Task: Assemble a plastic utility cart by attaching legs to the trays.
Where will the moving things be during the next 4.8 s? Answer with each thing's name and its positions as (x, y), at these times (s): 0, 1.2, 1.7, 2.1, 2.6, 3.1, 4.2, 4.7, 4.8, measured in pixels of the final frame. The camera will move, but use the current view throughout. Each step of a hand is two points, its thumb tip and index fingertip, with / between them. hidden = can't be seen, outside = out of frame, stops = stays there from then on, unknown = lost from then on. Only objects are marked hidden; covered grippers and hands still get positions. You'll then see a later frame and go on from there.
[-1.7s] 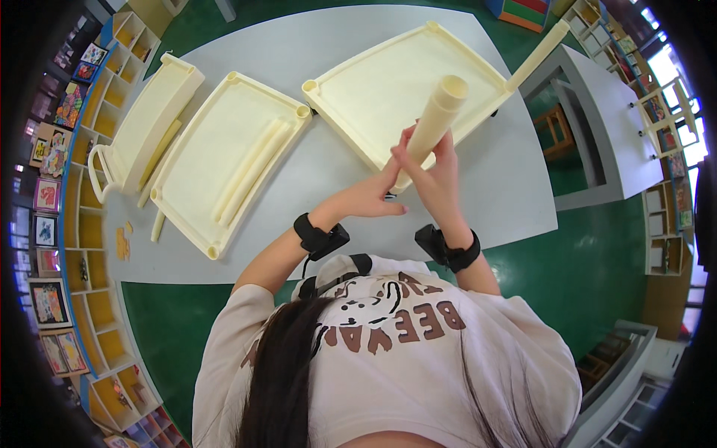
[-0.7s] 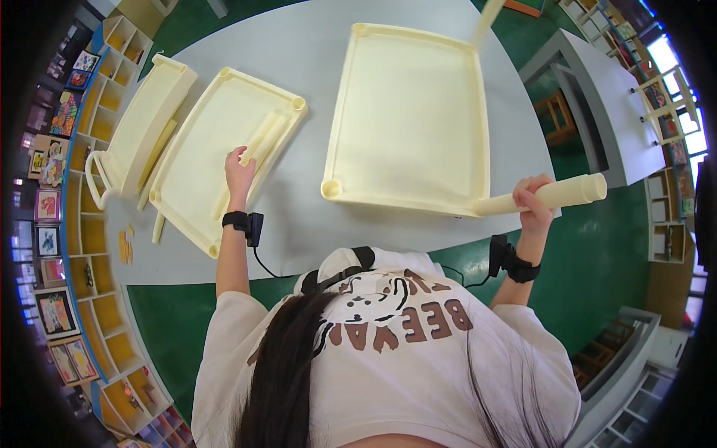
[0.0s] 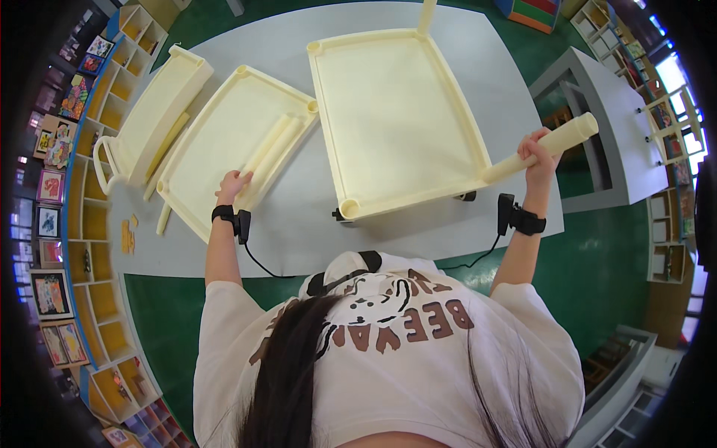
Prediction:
cream plastic cart base tray with wheels: (394, 121) (399, 123) (399, 123) (399, 123) (405, 114) (395, 114) (409, 109) (414, 118) (412, 119)
cream plastic leg tube: (257, 160) (311, 196) (294, 290) (364, 172) (348, 185) (331, 185) (361, 189) (374, 200) (384, 200)
left hand: (252, 174)/(239, 174) (292, 171)/(305, 167) (283, 167)/(312, 170) (294, 176)/(302, 169) (346, 212)/(346, 180) (369, 203)/(359, 192) (345, 151)/(335, 148) (351, 149)/(349, 160) (353, 150)/(354, 163)
right hand: (532, 142)/(536, 144) (335, 150)/(319, 104) (270, 143)/(264, 136) (351, 99)/(362, 110) (317, 174)/(336, 166) (304, 176)/(313, 169) (324, 188)/(361, 186) (344, 149)/(359, 168) (362, 141)/(374, 165)

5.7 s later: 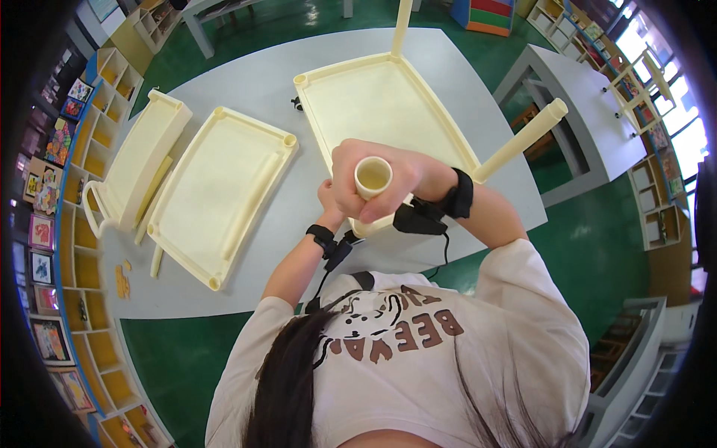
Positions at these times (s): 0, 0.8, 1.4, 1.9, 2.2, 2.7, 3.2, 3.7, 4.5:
cream plastic cart base tray with wheels: (383, 125) (384, 118) (383, 123) (384, 125) (372, 136) (389, 142) (412, 137) (427, 147) (436, 141)
cream plastic leg tube: (370, 196) (391, 194) (384, 191) (387, 190) (390, 193) (428, 179) (511, 196) (542, 205) (538, 201)
left hand: (343, 175)/(341, 184) (344, 172)/(343, 182) (346, 172)/(347, 181) (346, 174)/(346, 183) (347, 168)/(347, 176) (372, 164)/(368, 172) (414, 205)/(415, 204) (328, 149)/(304, 139) (333, 127)/(321, 126)
right hand: (367, 220)/(383, 207) (363, 213)/(388, 203) (398, 221)/(401, 202) (363, 183)/(370, 194) (373, 171)/(377, 181) (442, 134)/(442, 141) (548, 176)/(550, 182) (575, 196)/(575, 197) (565, 192)/(566, 193)

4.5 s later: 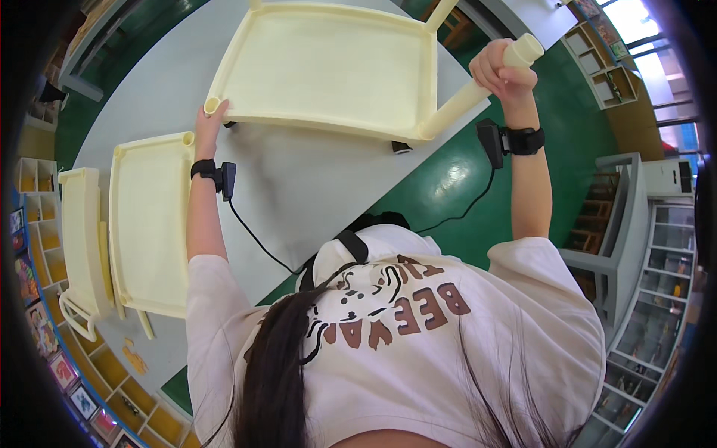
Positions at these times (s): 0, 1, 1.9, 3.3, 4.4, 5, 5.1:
cream plastic cart base tray with wheels: (330, 67) (322, 107) (327, 110) (267, 130) (252, 130) stops
cream plastic leg tube: (476, 92) (485, 77) (479, 67) (460, 75) (450, 78) stops
cream plastic leg tube: (183, 225) (183, 225) (183, 225) (183, 225) (160, 224) (201, 217) (205, 216)
left hand: (227, 101)/(217, 104) (226, 203)/(216, 212) (223, 209)/(212, 219) (227, 211)/(217, 224) (182, 269)/(169, 270) (188, 266)/(169, 258) (187, 269)/(168, 261)
right hand: (506, 75)/(508, 75) (508, 31)/(503, 43) (528, 46)/(510, 46) (479, 27)/(483, 37) (395, 117)/(394, 116) (214, 228)/(186, 231) (211, 241)/(185, 240)

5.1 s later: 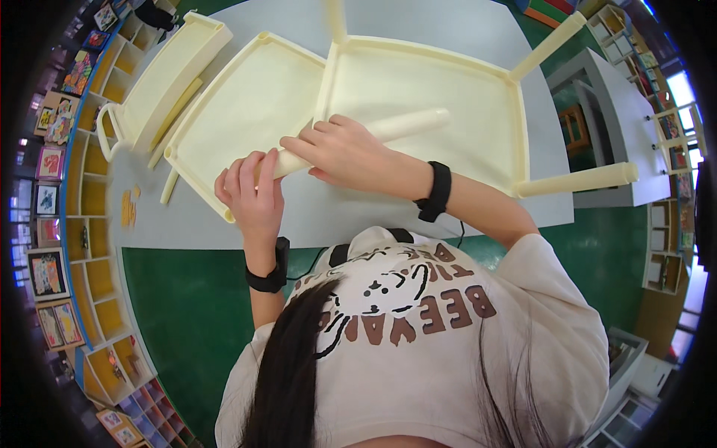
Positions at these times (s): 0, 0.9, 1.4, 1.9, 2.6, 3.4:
cream plastic leg tube: (345, 140) (326, 79) (323, 88) (329, 97) (322, 102) (308, 106)
left hand: (273, 170)/(266, 149) (303, 174)/(291, 156) (330, 178)/(316, 155) (342, 177)/(335, 155) (331, 176)/(326, 152) (332, 170)/(330, 151)
right hand: (318, 164)/(299, 145) (307, 46)/(318, 51) (308, 70)/(318, 75) (316, 69)/(324, 69) (314, 78)/(325, 76) (285, 99)/(290, 94)

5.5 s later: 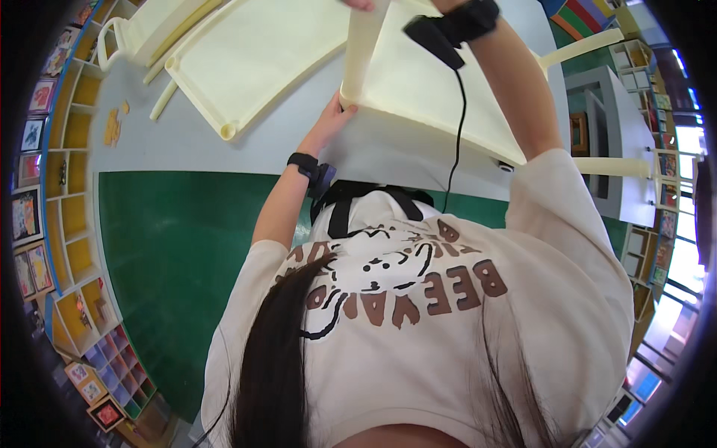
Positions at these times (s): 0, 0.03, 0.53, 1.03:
cream plastic cart base tray with wheels: (437, 73) (436, 76) (454, 83) (450, 84)
cream plastic leg tube: (362, 39) (364, 34) (368, 31) (368, 59)
right hand: outside outside (357, 5)/(363, 7) outside

